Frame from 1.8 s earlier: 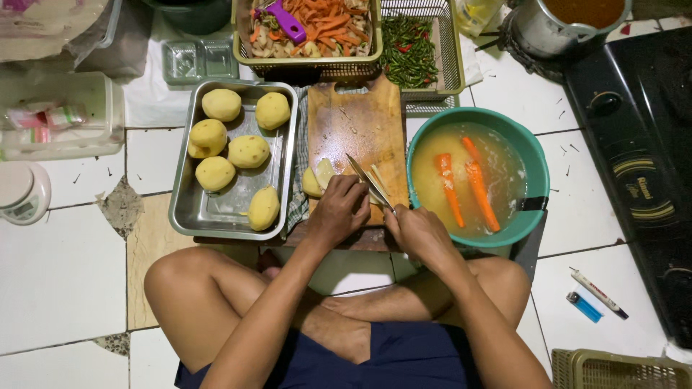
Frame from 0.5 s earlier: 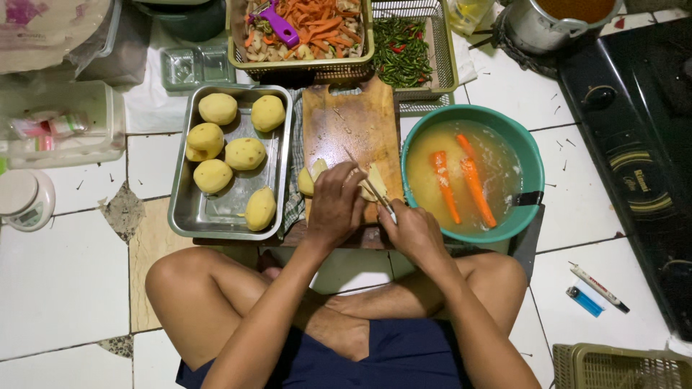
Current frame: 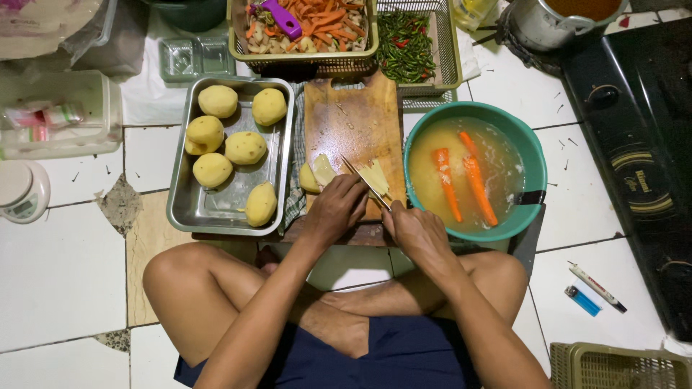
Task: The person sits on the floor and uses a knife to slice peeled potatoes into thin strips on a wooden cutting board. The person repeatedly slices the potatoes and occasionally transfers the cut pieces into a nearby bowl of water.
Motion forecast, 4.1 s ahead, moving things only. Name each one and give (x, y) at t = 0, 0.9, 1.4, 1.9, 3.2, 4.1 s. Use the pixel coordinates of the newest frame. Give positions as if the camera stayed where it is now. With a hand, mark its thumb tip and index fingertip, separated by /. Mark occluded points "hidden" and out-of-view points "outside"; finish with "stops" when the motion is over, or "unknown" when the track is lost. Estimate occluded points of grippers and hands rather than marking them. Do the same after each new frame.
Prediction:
kitchen knife with white handle: (371, 188) (374, 187) (363, 191) (403, 179) (385, 180) (382, 183)
left hand: (367, 195)/(367, 188) (365, 193)/(364, 187) (359, 205)/(368, 192) (355, 196)/(385, 177) (374, 186)/(371, 178) (373, 184)/(371, 183)
right hand: (382, 213)/(398, 220) (381, 206)/(397, 217) (378, 218)/(394, 216) (407, 206)/(414, 215) (388, 203)/(401, 213) (386, 205)/(401, 218)

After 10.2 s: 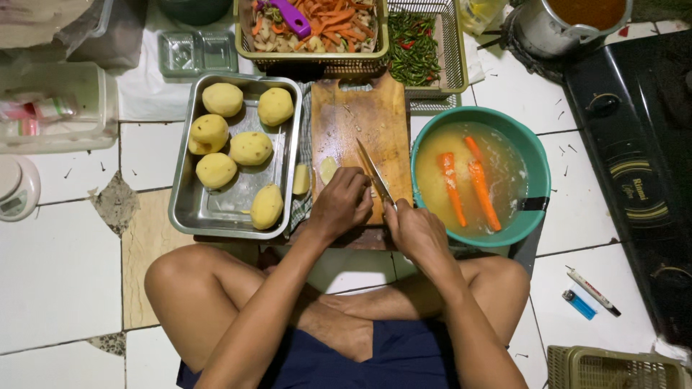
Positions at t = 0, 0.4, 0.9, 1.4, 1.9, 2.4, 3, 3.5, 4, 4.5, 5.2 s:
kitchen knife with white handle: (379, 180) (374, 187) stops

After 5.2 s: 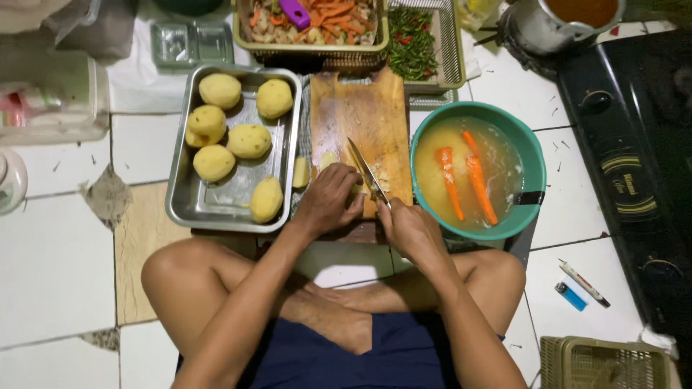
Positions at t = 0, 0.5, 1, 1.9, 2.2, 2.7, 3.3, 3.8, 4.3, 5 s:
kitchen knife with white handle: (373, 179) (368, 184) (375, 174) (371, 183) (370, 179) (367, 176) (369, 177) (358, 180) (374, 175) (360, 178)
left hand: (360, 192)/(360, 183) (363, 192)/(361, 185) (358, 190)/(359, 188) (369, 187)/(364, 186) (364, 188)/(361, 188) (367, 187)/(363, 185) (361, 186)/(356, 182) (355, 186)/(349, 186) (358, 183)/(350, 186) (348, 188)/(343, 181)
right hand: (378, 201)/(392, 216) (374, 207)/(388, 220) (379, 196)/(393, 209) (379, 205)/(391, 218) (377, 203)/(392, 218) (370, 196)/(385, 210) (376, 201)/(389, 212) (364, 200)/(377, 216) (379, 196)/(393, 212) (366, 202)/(373, 225)

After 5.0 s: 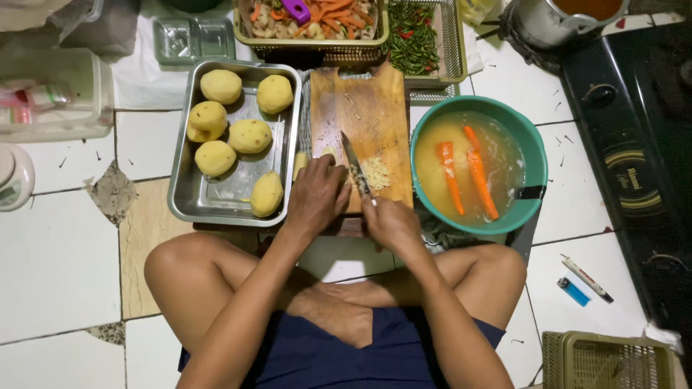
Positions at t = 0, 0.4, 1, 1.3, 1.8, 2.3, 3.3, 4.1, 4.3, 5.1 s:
kitchen knife with white handle: (358, 173) (369, 174) (376, 169) (372, 170) (378, 169) (371, 170) (429, 165) (442, 169) (442, 168) (451, 175)
bunch of thin-cut potato pieces: (373, 174) (374, 174) (372, 176) (373, 173) (369, 176) (370, 175) (435, 154) (441, 170) (441, 170) (451, 171)
left hand: (347, 183)/(341, 177) (346, 184)/(342, 182) (356, 184)/(355, 180) (355, 184)/(352, 181) (353, 186)/(351, 183) (352, 187)/(350, 183) (378, 179)/(383, 172) (434, 184)/(436, 171) (434, 195)/(443, 172) (435, 185)/(458, 174)
right hand: (364, 197)/(372, 220) (375, 192)/(383, 217) (383, 193)/(390, 214) (375, 193)/(386, 215) (383, 189)/(393, 209) (373, 192)/(383, 212) (428, 190)/(438, 206) (446, 187)/(454, 197) (443, 187)/(447, 196) (451, 196)/(461, 193)

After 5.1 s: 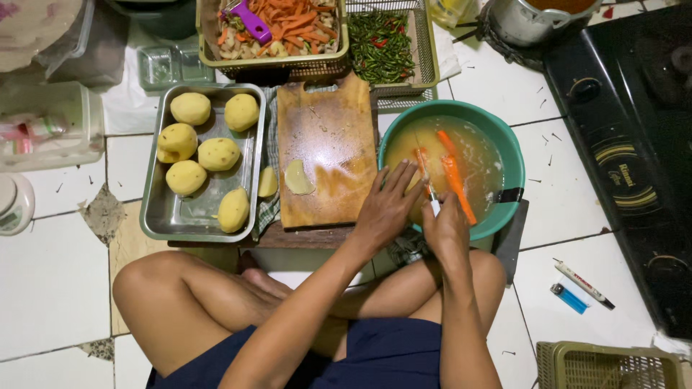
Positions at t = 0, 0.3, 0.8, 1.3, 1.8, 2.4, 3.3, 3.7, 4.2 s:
kitchen knife with white handle: (427, 182) (421, 178) (429, 198) (425, 189) (389, 183) (330, 184) (323, 187) (322, 186) (325, 182)
flat potato slice: (297, 177) (297, 177) (297, 177) (297, 177) (297, 177) (319, 184) (323, 195) stops
left hand: (404, 193)/(426, 181) (400, 195)/(433, 193) (403, 165)/(409, 151) (376, 141)/(404, 160) (350, 181)/(352, 177) (309, 189)/(309, 170) (319, 188)/(319, 184) (317, 189)/(315, 185) (313, 189)/(312, 184)
right hand: (427, 203)/(439, 200) (425, 211)/(437, 205) (437, 226)/(449, 221) (435, 210)/(432, 222) (398, 212)/(405, 212) (335, 212)/(348, 212) (333, 213)/(347, 221) (330, 211)/(348, 217) (330, 205)/(352, 210)

